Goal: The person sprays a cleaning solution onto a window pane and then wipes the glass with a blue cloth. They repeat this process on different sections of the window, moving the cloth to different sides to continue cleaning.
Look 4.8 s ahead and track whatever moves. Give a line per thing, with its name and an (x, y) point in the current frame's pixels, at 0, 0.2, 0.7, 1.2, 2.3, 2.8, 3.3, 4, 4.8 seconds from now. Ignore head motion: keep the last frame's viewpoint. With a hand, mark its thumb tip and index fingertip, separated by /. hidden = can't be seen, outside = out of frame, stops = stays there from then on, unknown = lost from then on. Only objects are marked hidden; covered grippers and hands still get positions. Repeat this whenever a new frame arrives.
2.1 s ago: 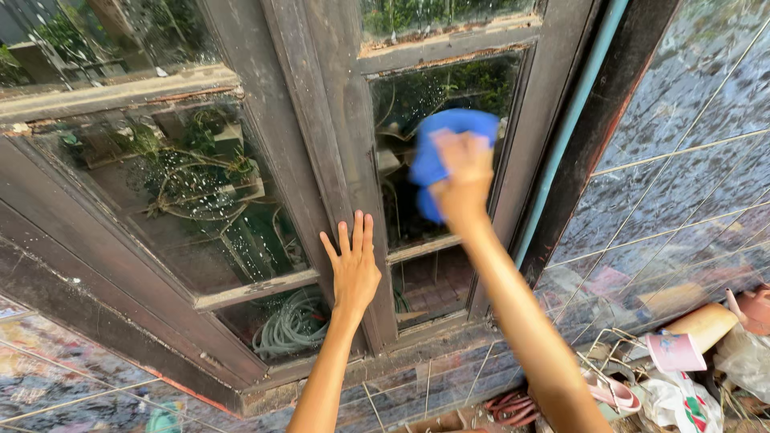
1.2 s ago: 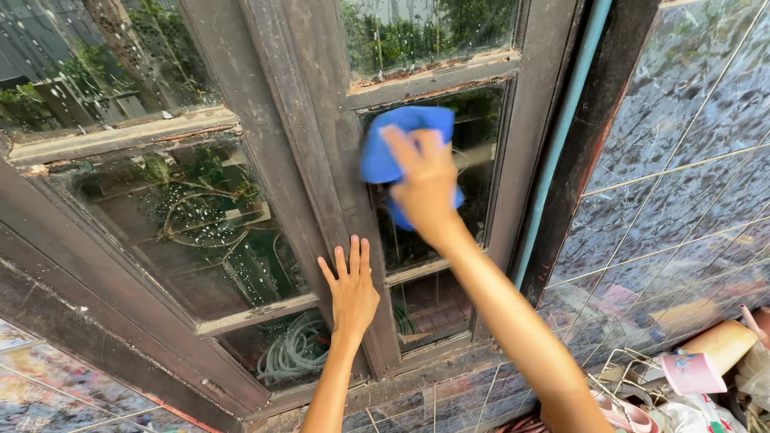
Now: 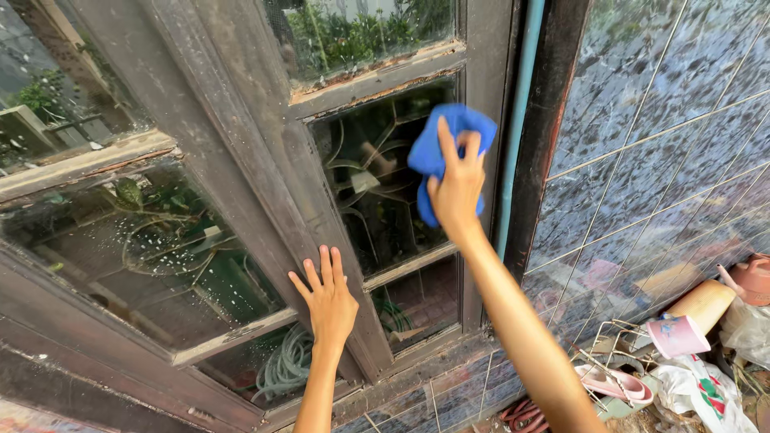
blue cloth: (449, 154) (450, 248) (432, 169) (428, 161) (379, 249) (450, 249) (454, 365) (470, 336) (486, 379)
left hand: (343, 281)/(333, 249) (345, 278)/(334, 246) (347, 280)/(338, 249) (346, 278)/(338, 248) (340, 294)/(338, 248) (339, 294)/(336, 249) (359, 286)/(323, 271) (445, 344)/(415, 306) (408, 339)/(400, 324)
right hand: (442, 174)/(444, 122) (444, 256)/(450, 214) (438, 171)/(444, 141) (429, 157)/(434, 142) (379, 274)/(357, 229) (432, 258)/(435, 255) (460, 355)/(460, 330) (487, 334)/(485, 327) (525, 338)/(513, 331)

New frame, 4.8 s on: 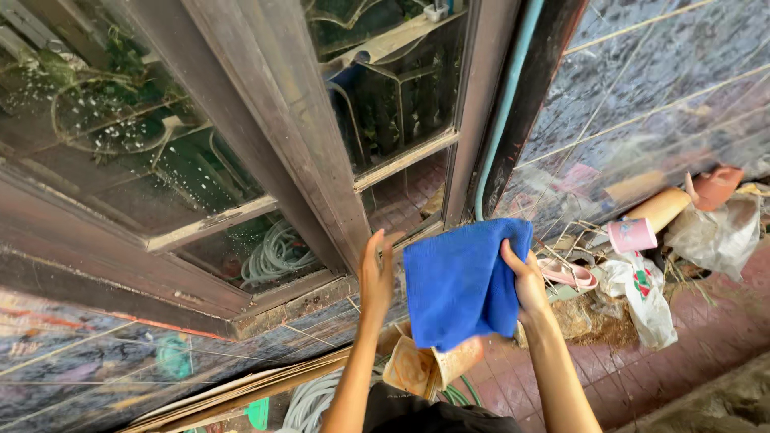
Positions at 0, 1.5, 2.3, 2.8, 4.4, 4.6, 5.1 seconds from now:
blue cloth: (463, 280) (484, 123) outside outside outside outside outside
left hand: (389, 243)/(381, 229) (420, 141)/(388, 87) unknown
right hand: (506, 243)/(494, 237) (477, 120)/(504, 86) outside unknown

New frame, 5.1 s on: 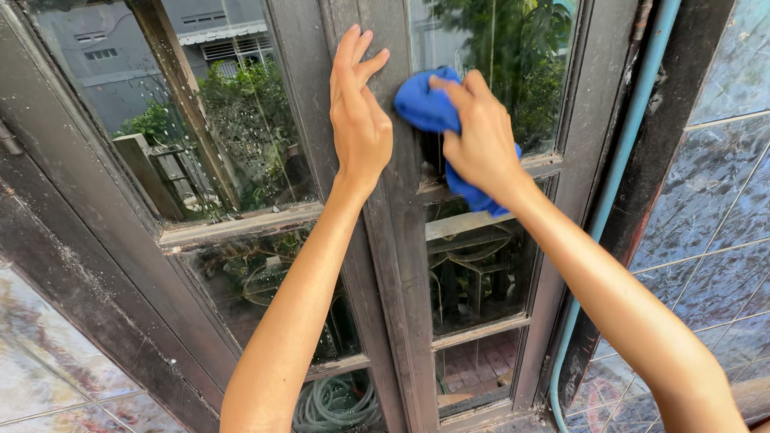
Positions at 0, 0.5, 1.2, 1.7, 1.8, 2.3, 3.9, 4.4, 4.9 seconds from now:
blue cloth: (451, 130) (483, 184) (491, 167) (507, 186) (497, 182) (566, 178) hidden (546, 49) (536, 96)
left hand: (359, 84)/(354, 32) (365, 83)/(367, 37) (374, 94)/(385, 55) (380, 95)/(391, 58) (381, 94)/(391, 57) (379, 89)/(391, 55) (403, 89)/(406, 59) (401, 87)/(405, 60) (395, 88)/(400, 58)
right hand: (457, 135)/(438, 91) (485, 198)/(451, 170) (482, 169)/(454, 160) (504, 198)/(468, 176) (488, 195)/(455, 173) (555, 192)/(529, 161) unknown

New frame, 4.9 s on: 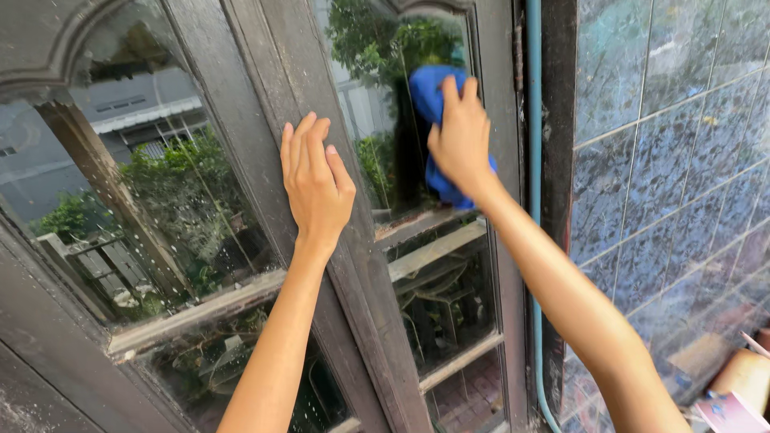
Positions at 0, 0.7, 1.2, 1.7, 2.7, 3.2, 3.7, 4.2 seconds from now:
blue cloth: (445, 130) (414, 111) (392, 98) (408, 223) outside outside outside outside
left hand: (327, 146)/(326, 121) (328, 148)/(330, 120) (325, 150)/(327, 124) (324, 152)/(326, 127) outside outside outside outside

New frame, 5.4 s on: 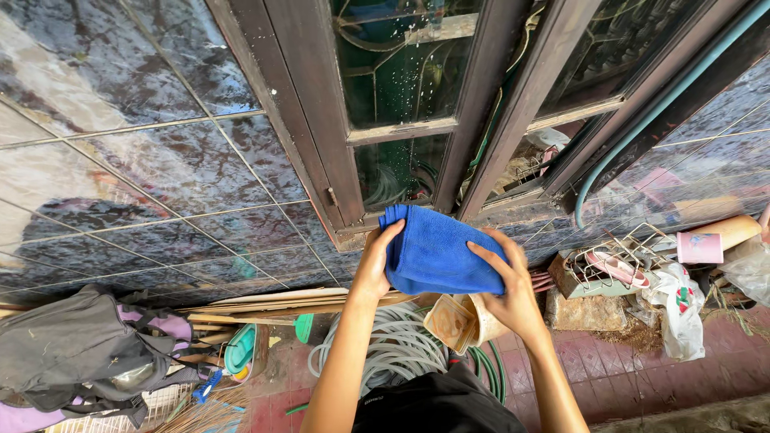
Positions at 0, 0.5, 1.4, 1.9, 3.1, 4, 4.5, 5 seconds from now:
blue cloth: (440, 254) (481, 285) (455, 284) (445, 273) (485, 254) (500, 240) (520, 225) (547, 269)
left hand: (399, 222)/(411, 220) (417, 270)/(443, 234) (446, 272)/(447, 258) (434, 257)/(439, 234) (458, 256)/(470, 236) (475, 228)/(496, 200) (478, 230)/(502, 231) (502, 246)/(519, 254)
right hand: (479, 286)/(470, 248) (491, 246)/(490, 242) (479, 292)/(469, 261) (480, 279)/(481, 257) (522, 249)/(521, 236) (548, 243)/(544, 235) (569, 244)/(550, 209) (562, 234)/(495, 281)

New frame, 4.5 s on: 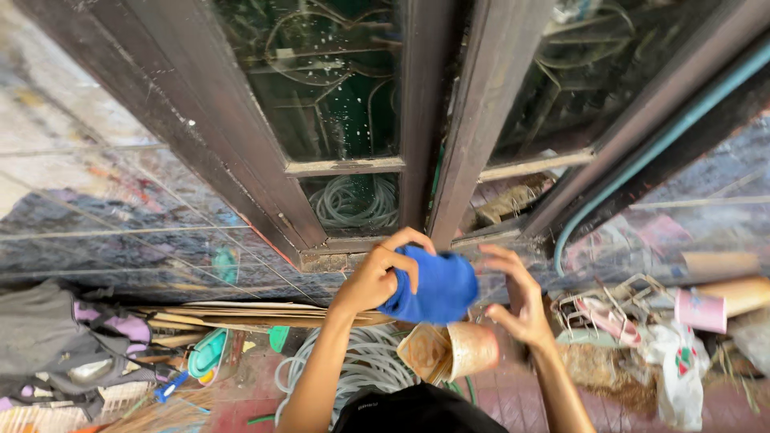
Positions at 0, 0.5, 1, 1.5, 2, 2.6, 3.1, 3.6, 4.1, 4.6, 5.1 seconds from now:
blue cloth: (433, 287) (463, 337) (393, 331) (379, 104) outside outside outside (277, 53) (282, 110) (290, 149) (337, 176)
left hand: (390, 285)/(412, 291) (413, 306)/(426, 319) (358, 267)/(372, 273) (277, 130)/(255, 89) (258, 130)/(256, 77) (255, 127)/(255, 71) (263, 119)/(256, 76) (261, 127)/(254, 76) (257, 129)/(249, 75) (259, 146)/(259, 80) (253, 141)/(256, 79)
right hand: (483, 316)/(475, 273) (493, 300)/(418, 337) (390, 315)/(379, 313) (384, 128)/(412, 70) (267, 50)/outside (336, 32)/outside (299, 37)/outside (304, 87)/(290, 34) (300, 137)/(293, 100) (302, 175)/(294, 148) (327, 186)/(316, 167)

